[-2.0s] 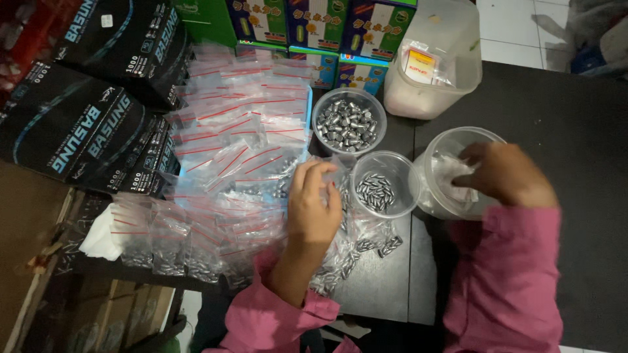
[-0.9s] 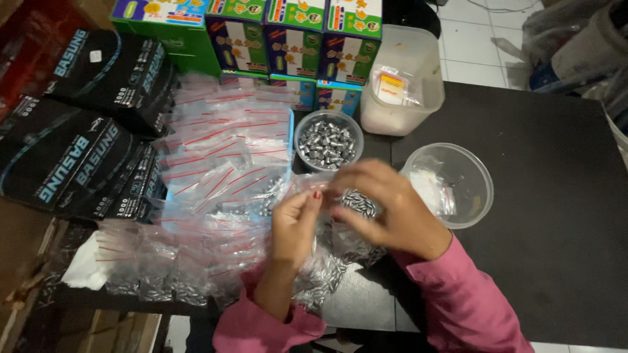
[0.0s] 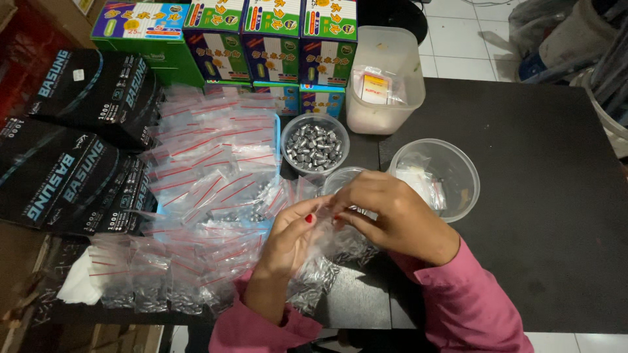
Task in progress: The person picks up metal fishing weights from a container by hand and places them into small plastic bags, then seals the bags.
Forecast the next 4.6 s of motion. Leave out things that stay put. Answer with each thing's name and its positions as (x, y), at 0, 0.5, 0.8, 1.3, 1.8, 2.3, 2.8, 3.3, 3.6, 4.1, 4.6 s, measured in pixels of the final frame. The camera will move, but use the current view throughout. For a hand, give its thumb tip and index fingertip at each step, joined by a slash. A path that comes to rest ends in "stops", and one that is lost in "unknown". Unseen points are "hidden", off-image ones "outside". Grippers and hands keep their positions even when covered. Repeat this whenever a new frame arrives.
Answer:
small clear zip bag with red stripe: (326, 222) (333, 233) (321, 217) (306, 205) (323, 209) (342, 219) stops
left hand: (313, 215)/(333, 196) (324, 223)/(344, 213) (301, 210)/(328, 199) (279, 200)/(323, 187) (304, 199)/(336, 188) (330, 211)/(353, 202) (331, 211)/(355, 202) (332, 212)/(354, 207) (334, 214)/(354, 208) (334, 213)/(357, 201) (330, 211)/(352, 201)
right hand: (334, 214)/(338, 216) (338, 229)/(334, 227) (336, 211)/(326, 205) (340, 218)/(336, 198) (353, 193)/(342, 188) (359, 199)/(348, 198) (355, 199)/(347, 197) (356, 204)/(342, 201) (357, 205)/(343, 193) (353, 207)/(345, 189) (343, 205)/(336, 200)

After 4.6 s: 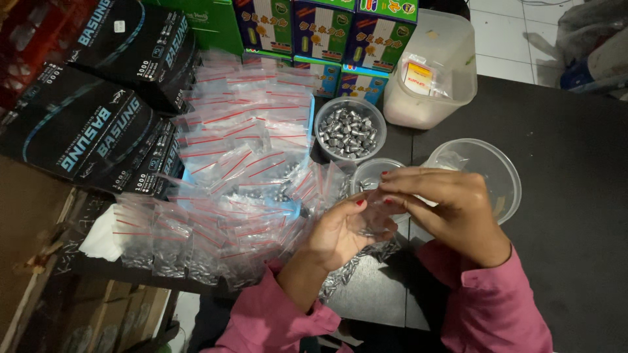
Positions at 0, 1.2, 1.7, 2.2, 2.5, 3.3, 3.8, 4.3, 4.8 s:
small clear zip bag with red stripe: (375, 215) (346, 193) (359, 203) (369, 206) (370, 206) (370, 207) (345, 189) (347, 188) (361, 201)
bunch of small silver fishing weights: hidden (352, 215) (356, 219) (360, 224) (360, 224) (361, 224) (350, 210) (353, 210) (361, 224)
left hand: (363, 201)/(386, 194) (323, 186)/(354, 169) (348, 191)/(370, 178) (359, 196)/(377, 183) (359, 196)/(378, 183) (357, 196)/(378, 186) (348, 190)/(359, 162) (339, 222)/(360, 157) (349, 238)/(379, 167)
right hand: (388, 197)/(382, 191) (371, 205)/(363, 185) (388, 175)/(375, 169) (391, 186)/(379, 182) (390, 187)/(383, 183) (392, 186)/(387, 184) (397, 173)/(394, 169) (387, 191)/(383, 192) (385, 186)/(382, 184)

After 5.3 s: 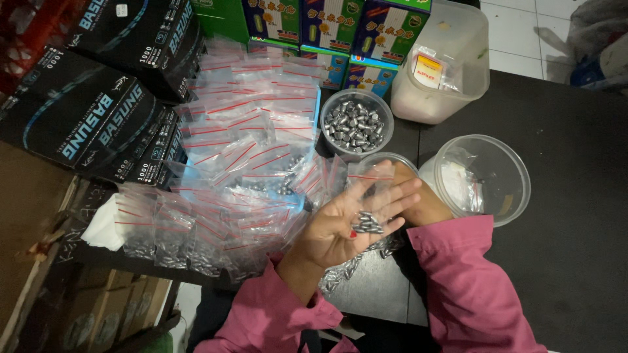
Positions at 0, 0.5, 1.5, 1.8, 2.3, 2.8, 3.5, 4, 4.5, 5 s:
left hand: (356, 240)/(389, 165) (371, 230)/(384, 163) (346, 226)/(381, 158) (359, 233)/(383, 162) (359, 224)/(384, 161) (366, 222)/(383, 159) (366, 222)/(380, 157) (375, 221)/(378, 157) (342, 225)/(384, 157) (360, 238)/(388, 163)
right hand: (403, 194)/(400, 191) (408, 196)/(406, 192) (414, 200)/(412, 193) (416, 200)/(414, 193) (418, 199)/(416, 191) (421, 201)/(420, 192) (425, 204)/(426, 194) (428, 206)/(429, 195) stops

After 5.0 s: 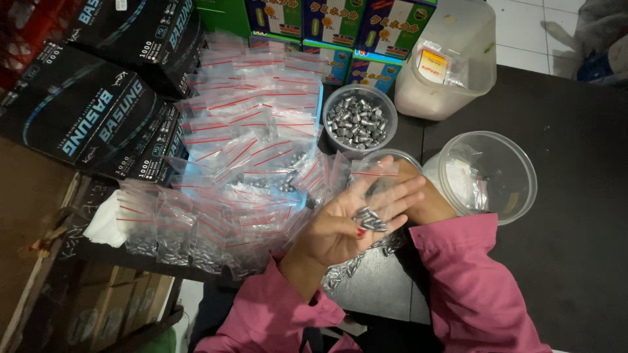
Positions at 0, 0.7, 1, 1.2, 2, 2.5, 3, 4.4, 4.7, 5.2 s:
small clear zip bag with red stripe: (373, 197) (373, 198) (373, 197) (372, 197) (372, 199) (372, 198) (362, 190) (370, 208) (368, 215) (375, 216)
left hand: (362, 237)/(391, 160) (371, 236)/(387, 156) (367, 230)/(386, 157) (368, 227)/(385, 157) (371, 228)/(384, 155) (373, 232)/(386, 156) (381, 226)/(381, 153) (376, 204)/(391, 206) (364, 204)/(371, 205) (375, 208)/(390, 219)
right hand: (431, 208)/(434, 196) (431, 212)/(434, 200) (430, 214)/(433, 202) (428, 215)/(432, 204) (425, 222)/(427, 211) (421, 227)/(423, 216) (397, 194)/(395, 181) (375, 185)/(372, 184) stops

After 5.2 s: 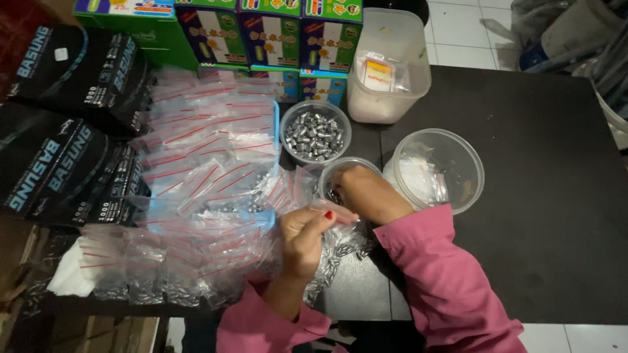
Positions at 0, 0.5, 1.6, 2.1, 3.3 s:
small clear zip bag with red stripe: (334, 222) (257, 209) hidden hidden hidden
left hand: (333, 214)/(349, 222) (261, 199)/(263, 188) (317, 194)/(326, 185) (321, 203)/(323, 183) (312, 200)/(314, 190)

